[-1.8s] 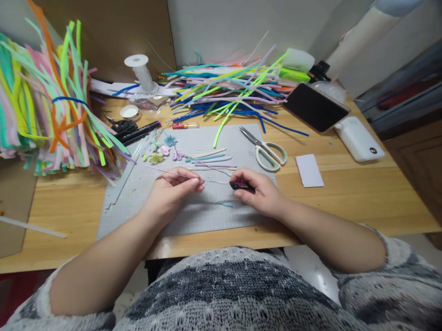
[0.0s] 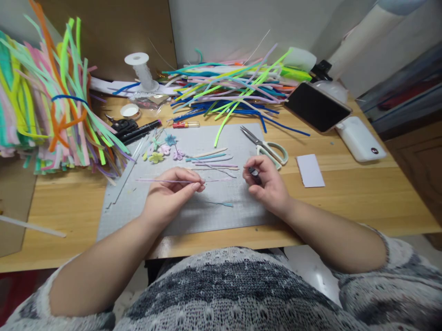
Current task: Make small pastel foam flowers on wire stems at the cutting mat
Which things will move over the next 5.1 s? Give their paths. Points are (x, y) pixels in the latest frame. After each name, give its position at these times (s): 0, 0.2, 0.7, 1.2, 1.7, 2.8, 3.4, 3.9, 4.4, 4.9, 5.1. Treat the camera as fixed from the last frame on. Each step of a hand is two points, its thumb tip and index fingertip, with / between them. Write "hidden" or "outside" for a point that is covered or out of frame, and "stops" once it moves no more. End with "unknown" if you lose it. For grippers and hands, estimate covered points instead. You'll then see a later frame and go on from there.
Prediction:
black and magenta lighter: (254, 175) (258, 183) (254, 193) (261, 209) (247, 199) (277, 173) (282, 174) (281, 175) (283, 173) (281, 162) (279, 161)
thin lilac pipe-cleaner stem: (185, 181) (187, 186) (190, 194) (196, 197) (200, 189) (218, 173) (220, 170) (222, 169) stops
left hand: (201, 185)/(197, 183) (202, 190)/(198, 188) (207, 196)/(206, 196) (206, 200)/(208, 198) (204, 186)/(204, 185) (191, 179)/(192, 175) (192, 177)/(190, 172) (190, 174)/(189, 166) (191, 174)/(190, 169) (192, 174)/(193, 174) (194, 175)/(194, 177)
right hand: (242, 186)/(245, 172) (238, 187)/(238, 179) (235, 193)/(232, 195) (244, 199)/(233, 197) (231, 204)/(227, 201) (251, 171)/(251, 171) (254, 171)/(253, 170) (254, 172)/(253, 171) (257, 170)/(256, 169) (257, 161)/(256, 162) (256, 161)/(257, 162)

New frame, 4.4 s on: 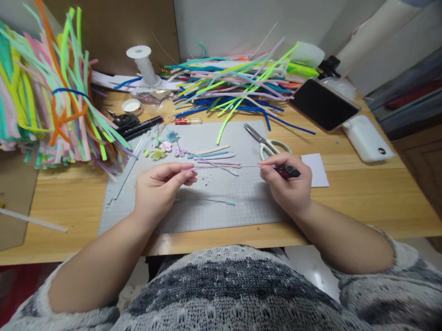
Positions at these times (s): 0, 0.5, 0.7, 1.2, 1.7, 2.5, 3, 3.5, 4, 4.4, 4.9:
black and magenta lighter: (288, 172) (286, 160) (284, 159) (242, 211) (170, 244) (128, 239) (131, 235) (137, 238) (130, 234) (112, 212) (154, 191)
thin lilac pipe-cleaner stem: (227, 166) (227, 165) (227, 164) (203, 220) (153, 234) (113, 239) (118, 237) (118, 237) (112, 238) (105, 227) (141, 241)
left hand: (193, 171)/(192, 166) (195, 171)/(195, 171) (197, 172)/(196, 174) (171, 219)/(171, 223) (141, 238)/(142, 237) (104, 251)/(103, 244) (111, 249)/(110, 236) (111, 249)/(111, 235) (99, 255)/(97, 247) (120, 253)/(111, 240) (110, 247)/(114, 246)
right hand: (261, 168)/(260, 167) (262, 159)/(260, 160) (260, 158)/(261, 159) (238, 213)/(231, 215) (166, 239)/(167, 231) (125, 240)/(127, 238) (126, 238)/(123, 236) (130, 241)/(122, 238) (134, 237)/(136, 231) (97, 224)/(109, 223) (140, 185)/(147, 196)

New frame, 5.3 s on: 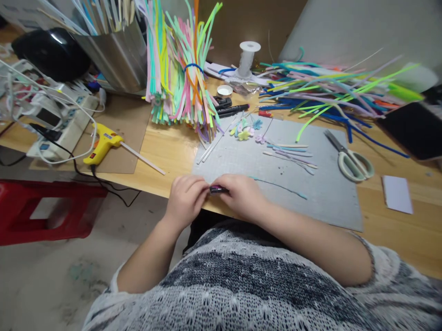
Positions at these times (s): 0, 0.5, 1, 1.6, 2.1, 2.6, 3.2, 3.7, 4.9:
black and magenta lighter: (218, 189) (214, 191) (215, 193) (221, 194) (294, 186) (351, 158) (340, 167) (342, 170) (378, 150)
thin lilac pipe-cleaner stem: (209, 188) (200, 189) (201, 189) (204, 191) (278, 180) (314, 134) (304, 143) (309, 142) (318, 140)
left hand: (205, 190)/(208, 188) (184, 199)/(188, 193) (193, 199)/(193, 185) (197, 197)/(198, 186) (276, 179)/(275, 181) (331, 147)/(318, 149) (309, 135)/(297, 138) (313, 124)/(302, 129) (290, 136)/(285, 137)
right hand: (218, 192)/(211, 191) (214, 194)/(210, 192) (215, 195)/(209, 190) (220, 196)/(212, 194) (293, 185)/(284, 186) (339, 157)/(321, 164) (323, 167)/(324, 178) (325, 167)/(322, 174) (354, 143)/(349, 146)

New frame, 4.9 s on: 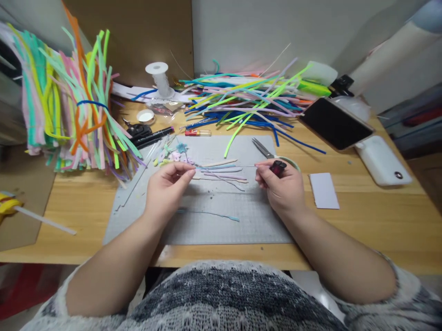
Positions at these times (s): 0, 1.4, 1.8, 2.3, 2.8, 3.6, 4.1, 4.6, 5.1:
black and magenta lighter: (278, 169) (277, 169) (279, 169) (277, 166) (279, 165) (279, 167) (268, 174) (265, 192) (264, 197)
thin lilac pipe-cleaner stem: (225, 167) (227, 170) (228, 171) (226, 169) (226, 166) (223, 162) (216, 171) (229, 190) (223, 187)
left hand: (195, 170)/(193, 169) (198, 173)/(195, 170) (201, 179)/(203, 177) (197, 175)/(195, 177) (192, 168)/(191, 171) (189, 168)/(190, 165) (185, 162)/(184, 168) (201, 189)/(197, 176) (201, 190)/(206, 187)
right hand: (258, 165)/(257, 166) (258, 166)/(256, 169) (259, 165)/(258, 170) (259, 163)/(259, 168) (263, 162)/(263, 166) (265, 162)/(263, 159) (257, 170)/(257, 173) (249, 192)/(252, 195) (246, 197)/(245, 194)

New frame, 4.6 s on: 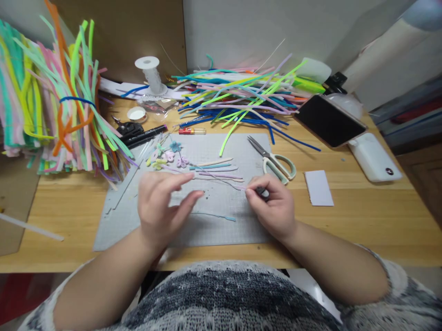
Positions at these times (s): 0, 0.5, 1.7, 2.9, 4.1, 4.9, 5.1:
black and magenta lighter: (261, 192) (260, 197) (246, 194) (255, 184) (249, 186) (242, 192) (244, 191)
thin lilac pipe-cleaner stem: (224, 190) (218, 188) (197, 181) (201, 173) (183, 187) (169, 190) (169, 190)
left hand: (195, 190)/(190, 177) (195, 191)/(201, 188) (204, 182)/(199, 182) (181, 168)/(178, 169) (208, 191)/(206, 192) (203, 191)/(203, 193) (204, 191)/(204, 193)
right hand: (245, 192)/(248, 195) (242, 197)/(240, 194) (229, 195)/(225, 194) (233, 191)/(234, 190) (241, 193)/(235, 189) (232, 198)/(239, 194) (233, 196)/(241, 193)

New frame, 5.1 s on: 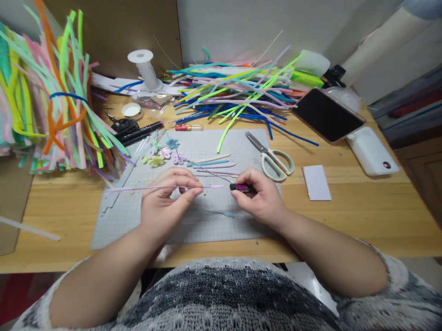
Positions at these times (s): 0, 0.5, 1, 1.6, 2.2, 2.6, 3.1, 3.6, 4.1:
black and magenta lighter: (241, 188) (241, 188) (241, 189) (240, 191) (240, 191) (240, 192) (238, 192) (243, 191) (250, 184)
thin lilac pipe-cleaner stem: (164, 188) (165, 186) (162, 191) (159, 191) (158, 189) (158, 189) (160, 191) (165, 189) (180, 183)

